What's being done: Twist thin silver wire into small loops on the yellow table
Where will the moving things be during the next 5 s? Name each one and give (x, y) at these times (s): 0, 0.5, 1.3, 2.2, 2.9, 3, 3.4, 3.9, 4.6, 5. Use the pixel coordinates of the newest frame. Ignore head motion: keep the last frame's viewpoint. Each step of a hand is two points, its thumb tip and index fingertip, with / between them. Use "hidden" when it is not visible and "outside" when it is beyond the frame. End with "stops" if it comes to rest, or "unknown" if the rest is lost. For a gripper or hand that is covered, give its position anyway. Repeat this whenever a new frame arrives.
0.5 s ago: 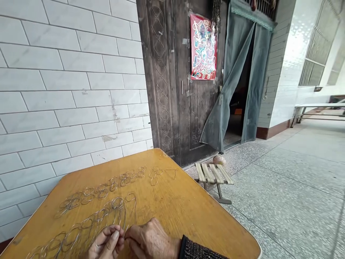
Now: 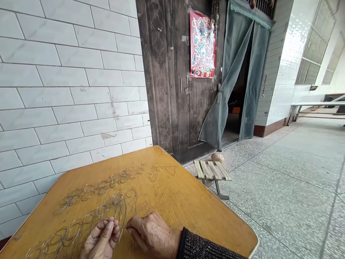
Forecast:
thin silver wire piece: (122, 229) (120, 229) (120, 225) (121, 222) (119, 222) (122, 223) (122, 233) (129, 238) (127, 233) (131, 228)
right hand: (130, 233)/(129, 231) (135, 233)/(126, 226) (140, 240)/(124, 227) (143, 236)/(129, 223) (140, 223)/(132, 222) (138, 225)/(136, 226) (128, 238)/(127, 245) (129, 239)/(131, 248) (132, 238)/(132, 239) (134, 230)/(131, 229)

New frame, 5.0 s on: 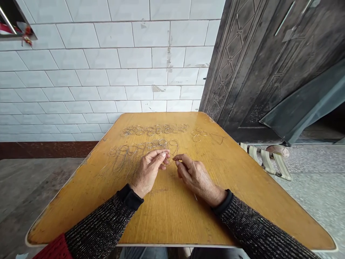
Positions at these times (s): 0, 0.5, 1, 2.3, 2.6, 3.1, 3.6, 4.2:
thin silver wire piece: (175, 160) (178, 159) (181, 158) (181, 170) (181, 168) (189, 169) (196, 161) (181, 162)
left hand: (166, 155)/(169, 153) (167, 155)/(170, 153) (163, 152)/(169, 151) (186, 171)/(188, 178) (187, 172)/(186, 184) (191, 182)/(188, 196) (183, 173)/(182, 186) (169, 155)/(167, 161)
right hand: (177, 163)/(173, 162) (179, 159)/(175, 160) (181, 155)/(178, 157) (182, 155)/(181, 161) (183, 154)/(182, 158) (189, 149)/(190, 153) (197, 143)/(196, 148) (179, 158)/(177, 158)

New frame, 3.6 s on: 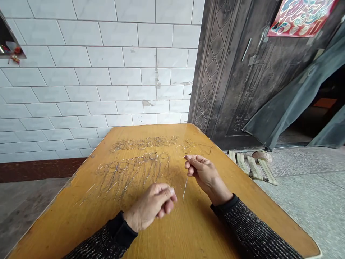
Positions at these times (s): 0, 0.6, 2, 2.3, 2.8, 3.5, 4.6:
thin silver wire piece: (187, 175) (173, 177) (174, 176) (178, 173) (174, 170) hidden hidden
thin silver wire piece: (186, 147) (186, 147) (186, 147) (186, 147) (186, 147) (187, 148) (178, 153)
left hand: (175, 188)/(175, 202) (160, 170)/(159, 176) (152, 165)/(151, 171) (153, 168)/(152, 165) (155, 175)/(157, 168) (163, 179)/(165, 176) (162, 174)/(163, 171)
right hand: (187, 156)/(187, 161) (170, 173)/(169, 173) (171, 174)/(175, 180) (173, 165)/(179, 172) (172, 164)/(169, 165) (190, 156)/(188, 158) (183, 155)/(183, 160)

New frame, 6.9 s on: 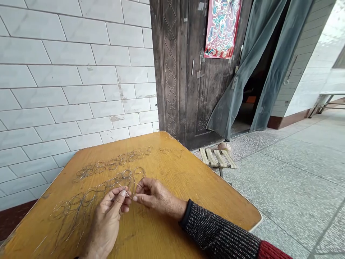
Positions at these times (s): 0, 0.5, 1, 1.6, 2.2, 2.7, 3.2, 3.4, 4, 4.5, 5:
thin silver wire piece: (131, 196) (134, 195) (135, 195) (135, 195) (133, 187) (130, 191) (129, 195) (132, 196) (131, 195) (132, 192) (132, 197)
left hand: (127, 192)/(125, 192) (130, 193)/(132, 194) (131, 196)/(134, 193) (131, 197)/(135, 195) (124, 197)/(123, 183) (124, 194)/(124, 187) (126, 197)/(124, 192) (131, 199)/(129, 195) (120, 192)/(116, 190) (120, 193)/(116, 192) (127, 195)/(126, 196)
right hand: (132, 199)/(137, 196) (136, 200)/(137, 194) (137, 197)/(137, 192) (139, 193)/(138, 193) (149, 187)/(136, 183) (143, 196)/(131, 187) (144, 196)/(131, 198) (139, 200)/(134, 201) (142, 192)/(146, 190) (150, 179)/(155, 179) (137, 198)/(138, 202)

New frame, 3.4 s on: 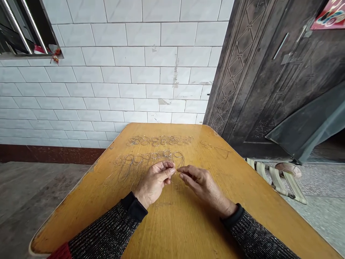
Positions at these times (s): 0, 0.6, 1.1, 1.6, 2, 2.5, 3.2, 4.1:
left hand: (177, 171)/(174, 167) (167, 162)/(163, 159) (168, 162)/(163, 161) (173, 167)/(171, 167) (173, 167)/(170, 168) (174, 169)/(170, 169) (174, 169)/(171, 169) (169, 165)/(166, 165)
right hand: (182, 175)/(177, 174) (188, 170)/(191, 170) (196, 162)/(200, 164) (180, 173)/(179, 177) (184, 172)/(182, 177) (183, 173)/(182, 175) (182, 173)/(180, 173) (182, 175)/(179, 177)

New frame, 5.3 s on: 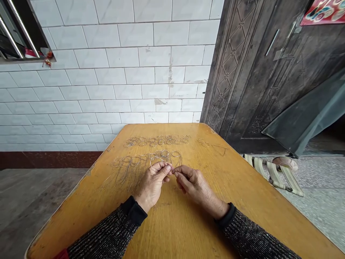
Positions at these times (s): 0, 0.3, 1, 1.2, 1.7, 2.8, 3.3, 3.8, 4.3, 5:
left hand: (172, 167)/(171, 168) (170, 165)/(169, 166) (164, 161)/(163, 161) (164, 162)/(163, 161) (170, 165)/(168, 165) (167, 163)/(166, 163) (165, 162)/(163, 161) stops
right hand: (176, 173)/(173, 181) (175, 172)/(174, 180) (176, 176)/(173, 178) (176, 177)/(174, 175) (175, 179)/(172, 178) (177, 177)/(172, 176) (177, 173)/(174, 177) (176, 178)/(172, 175) (171, 181)/(170, 185) (171, 180)/(171, 188)

